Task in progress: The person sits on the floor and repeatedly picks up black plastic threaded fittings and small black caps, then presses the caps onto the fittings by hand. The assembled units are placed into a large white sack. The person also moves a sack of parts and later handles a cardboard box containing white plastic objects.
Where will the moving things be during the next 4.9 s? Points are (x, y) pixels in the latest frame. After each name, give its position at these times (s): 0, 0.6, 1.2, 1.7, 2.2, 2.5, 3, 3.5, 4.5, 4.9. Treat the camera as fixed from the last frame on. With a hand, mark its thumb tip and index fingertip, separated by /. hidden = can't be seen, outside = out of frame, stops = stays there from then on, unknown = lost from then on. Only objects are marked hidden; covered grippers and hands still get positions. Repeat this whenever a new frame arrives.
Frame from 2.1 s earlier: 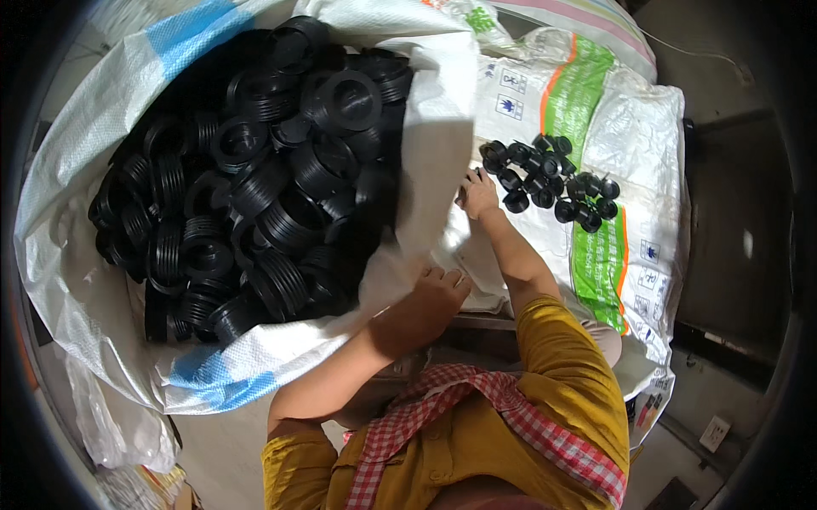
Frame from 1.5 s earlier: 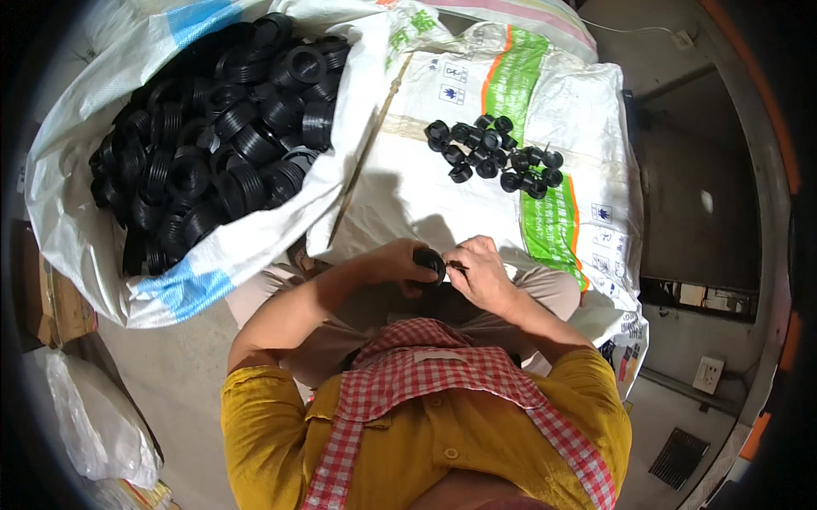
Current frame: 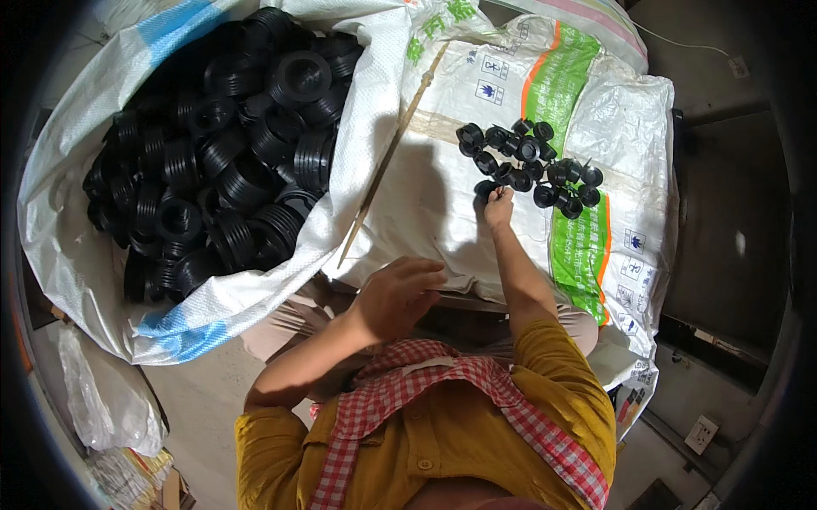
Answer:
black plastic cap pair on sprue: (490, 189) (434, 311) (518, 392) (445, 312) hidden hidden hidden hidden hidden hidden
black plastic cap pair on sprue: (484, 162) (484, 162) (484, 162) (484, 162) (484, 162) (478, 162) (429, 263) (417, 375) (451, 363) (450, 376)
left hand: (434, 298)/(438, 274) (422, 323)/(437, 307) (390, 366)/(412, 342) (443, 346)/(449, 304) (137, 248)/(83, 188) (415, 314)/(428, 288) (414, 269)/(432, 268) (420, 382)/(436, 359) (436, 380)/(455, 348) (431, 385)/(466, 371)
right hand: (490, 191)/(496, 191) (467, 316)/(461, 294) (507, 366)/(496, 362) (481, 277)/(476, 269) (497, 174)/(498, 173) (470, 176)/(470, 175) (472, 293)/(468, 281) (447, 378)/(447, 355) (473, 345)/(485, 345) (546, 342)/(549, 333)

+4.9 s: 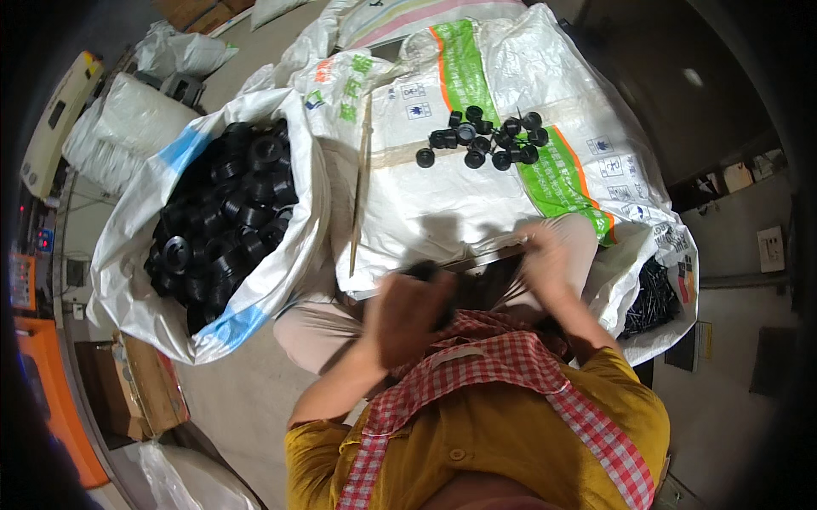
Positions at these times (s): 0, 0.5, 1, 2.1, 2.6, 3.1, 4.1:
black plastic cap pair on sprue: (425, 158) (425, 158) (425, 158) (425, 158) (398, 194) (434, 264) (369, 281)
left hand: (430, 313)/(436, 275) (300, 249)/(259, 215) (415, 274)/(420, 253) (410, 285)/(415, 247) (416, 297)/(417, 259) (431, 276)/(440, 252) (388, 296)/(396, 274)
right hand: (540, 252)/(532, 240) (628, 229)/(648, 201) (542, 120)/(560, 120) (430, 171)/(429, 159) (414, 199)/(402, 179) (447, 271)/(429, 223) (485, 261)/(479, 277)

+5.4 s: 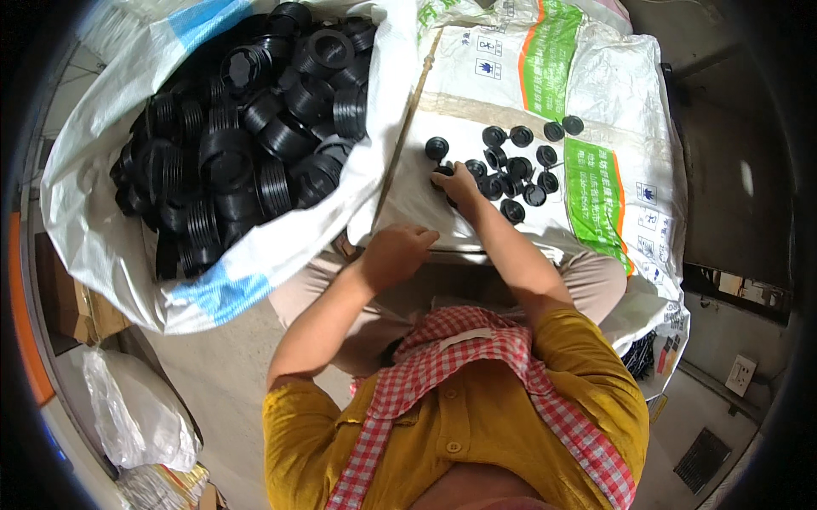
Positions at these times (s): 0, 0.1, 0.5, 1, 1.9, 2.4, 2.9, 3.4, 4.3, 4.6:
black plastic cap pair on sprue: (442, 171) (444, 158) (443, 180) (467, 286) (280, 211) hidden hidden hidden hidden hidden
black plastic cap pair on sprue: (512, 210) (512, 210) (512, 210) (512, 210) (516, 212) (506, 199) (466, 258) (486, 297) (557, 353) (486, 296)
left hand: (427, 257)/(436, 237) (430, 248)/(440, 225) (433, 231)/(430, 196) (462, 324)/(469, 308) (318, 264)/(317, 230) (385, 243)/(372, 207) (478, 280)/(473, 247) (464, 321)/(493, 313) (412, 294)/(424, 279) (487, 322)/(504, 295)
right hand: (435, 179)/(448, 172) (432, 170)/(451, 163) (440, 193)/(448, 180) (485, 325)/(483, 316) (512, 223)/(509, 210) (504, 202)/(512, 195) (532, 285)/(530, 275) (502, 283)/(496, 247) (536, 337)/(532, 335) (507, 271)/(504, 255)

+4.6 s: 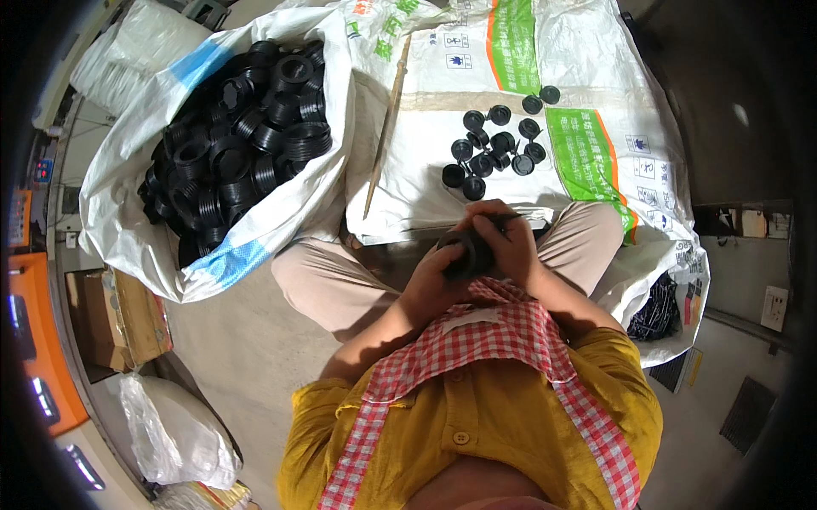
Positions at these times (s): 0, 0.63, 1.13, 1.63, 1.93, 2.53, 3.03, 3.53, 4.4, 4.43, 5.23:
black plastic cap pair on sprue: (467, 252) (153, 177) (164, 169) (164, 169) (164, 169) (164, 169) (164, 169) hidden hidden hidden hidden
black plastic cap pair on sprue: (474, 187) (474, 187) (467, 185) (454, 236) (450, 272) (450, 254) (477, 317) (157, 190) hidden hidden hidden
black plastic cap pair on sprue: (453, 176) (453, 176) (453, 176) (453, 176) (453, 176) (453, 176) (453, 176) (453, 176) (454, 183) (450, 188) (409, 247)
left hand: (472, 278)/(483, 247) (157, 169)/(131, 158) (416, 270)/(413, 247) (440, 250)/(450, 231) (449, 280)/(457, 257) (465, 271)/(472, 250) (461, 322)/(481, 308) (152, 182)/(129, 172) (448, 194)/(445, 185) (447, 203)/(446, 192) (405, 260)/(416, 229)
right hand: (479, 222)/(472, 207) (671, 262)/(696, 234) (461, 206)/(473, 183) (483, 232)/(485, 199) (469, 275)/(467, 263) (472, 248)/(469, 236) (515, 254)/(516, 279) (629, 235)/(642, 215) (466, 234)/(455, 215) (470, 230)/(464, 206) (508, 228)/(500, 222)

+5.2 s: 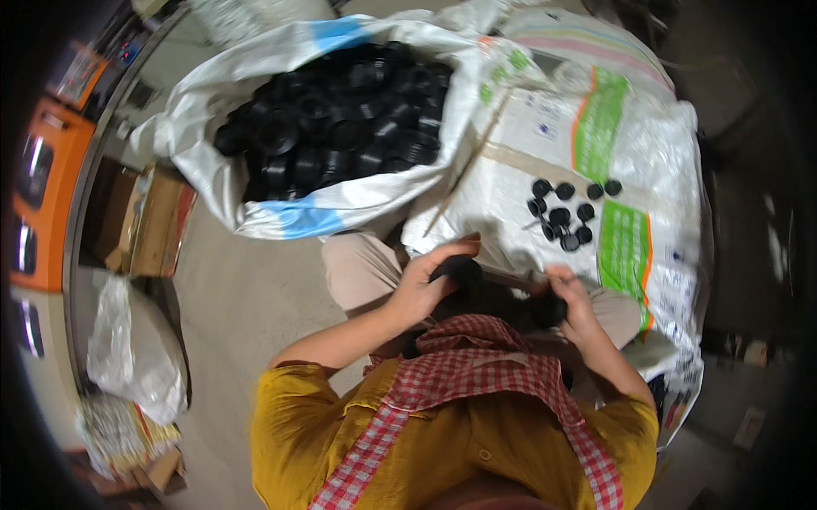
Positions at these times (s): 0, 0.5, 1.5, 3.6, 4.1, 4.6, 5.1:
black plastic cap pair on sprue: (553, 229) (553, 229) (520, 235) hidden hidden hidden hidden
black plastic cap pair on sprue: (569, 241) (569, 241) (569, 241) (569, 241) (561, 243) (535, 224) (524, 216)
left hand: (460, 280)/(478, 258) (438, 279)/(454, 247) (479, 249)/(482, 243) (242, 125)/(235, 102) (373, 285)/(377, 252) (452, 285)/(457, 276) (468, 230)/(465, 229)
right hand: (549, 288)/(543, 280) (611, 309)/(615, 295) (514, 240)/(521, 239) (664, 318)/(685, 302) (555, 250)/(566, 250) (542, 225)/(549, 237) (521, 241)/(528, 227)

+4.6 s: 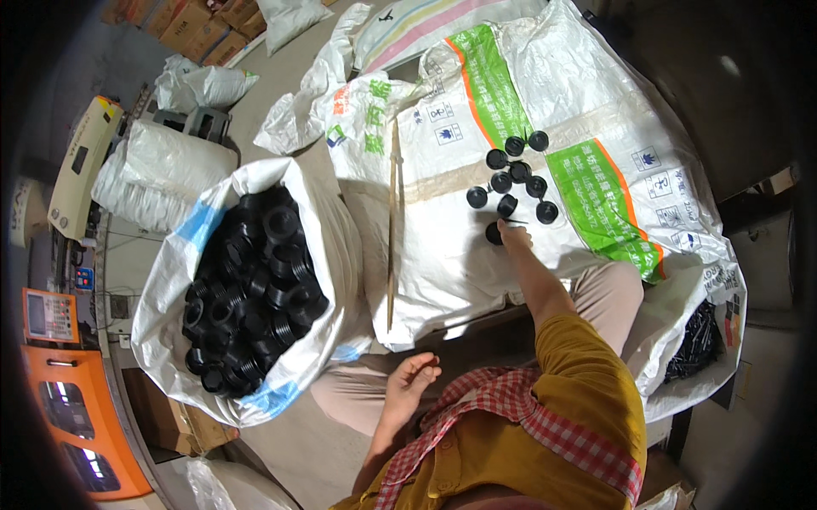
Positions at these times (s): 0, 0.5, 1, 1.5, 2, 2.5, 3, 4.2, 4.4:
black plastic cap pair on sprue: (500, 227) (475, 244) (455, 382) (469, 376) (184, 347) hidden hidden hidden hidden
black plastic cap pair on sprue: (541, 200) (541, 200) (541, 200) (541, 200) (541, 200) (552, 208) (516, 237) (468, 379) (444, 392)
left hand: (431, 367)/(434, 353) (419, 309)/(421, 300) (462, 386)/(467, 368) (475, 382)/(478, 356) (197, 351)/(165, 340) (342, 382)/(325, 355) (442, 348)/(438, 325) (478, 379)/(484, 350) (445, 386)/(442, 376)
right hand: (507, 223)/(522, 227) (487, 267)/(486, 250) (479, 384)/(471, 369) (477, 344)/(464, 342) (702, 292)/(706, 268) (559, 202)/(571, 196) (516, 241)/(522, 233) (490, 353)/(487, 346) (614, 318)/(614, 305)

